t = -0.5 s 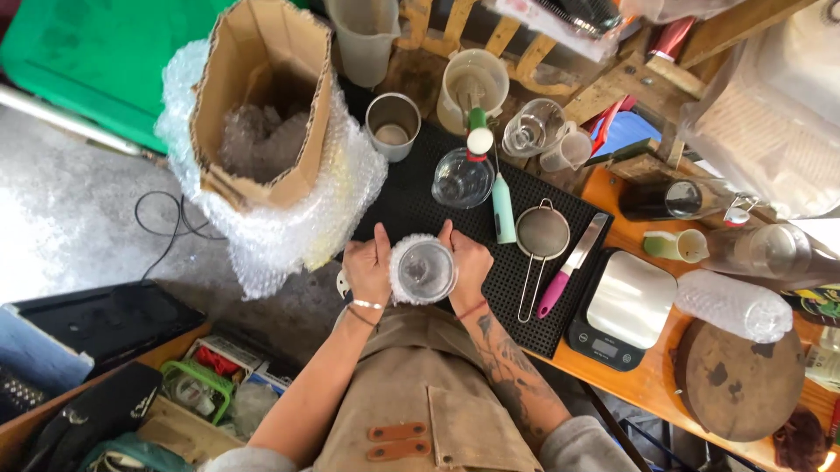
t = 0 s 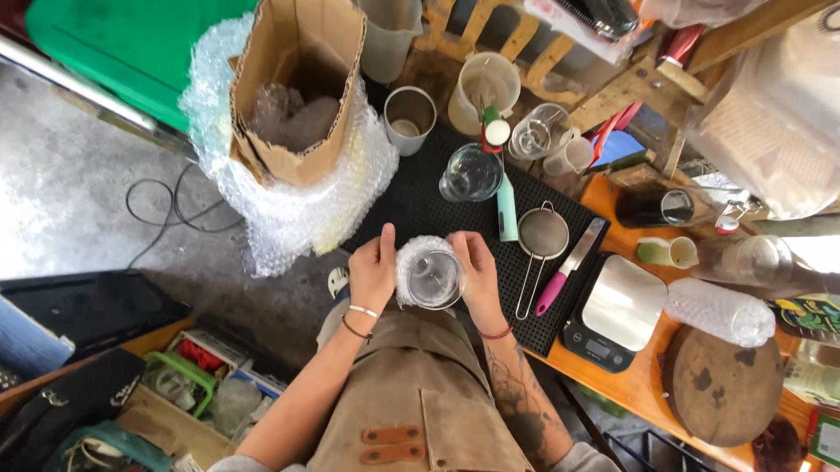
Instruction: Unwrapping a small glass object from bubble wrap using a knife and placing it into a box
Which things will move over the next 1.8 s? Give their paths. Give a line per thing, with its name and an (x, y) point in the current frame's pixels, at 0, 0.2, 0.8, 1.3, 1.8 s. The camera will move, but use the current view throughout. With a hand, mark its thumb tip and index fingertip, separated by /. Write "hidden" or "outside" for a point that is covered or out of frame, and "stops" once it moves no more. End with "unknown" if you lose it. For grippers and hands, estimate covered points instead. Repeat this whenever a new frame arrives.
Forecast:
clear glass in bubble wrap: (430, 274) (427, 280) (454, 283) (441, 284) (448, 277)
left hand: (386, 230)/(387, 270) (380, 241)/(394, 272) (446, 203)/(444, 249) (405, 200)/(426, 253) (430, 212)/(413, 253)
right hand: (457, 231)/(446, 244) (456, 242)/(461, 256) (489, 255)/(473, 291) (490, 242)/(465, 279) (490, 236)/(478, 278)

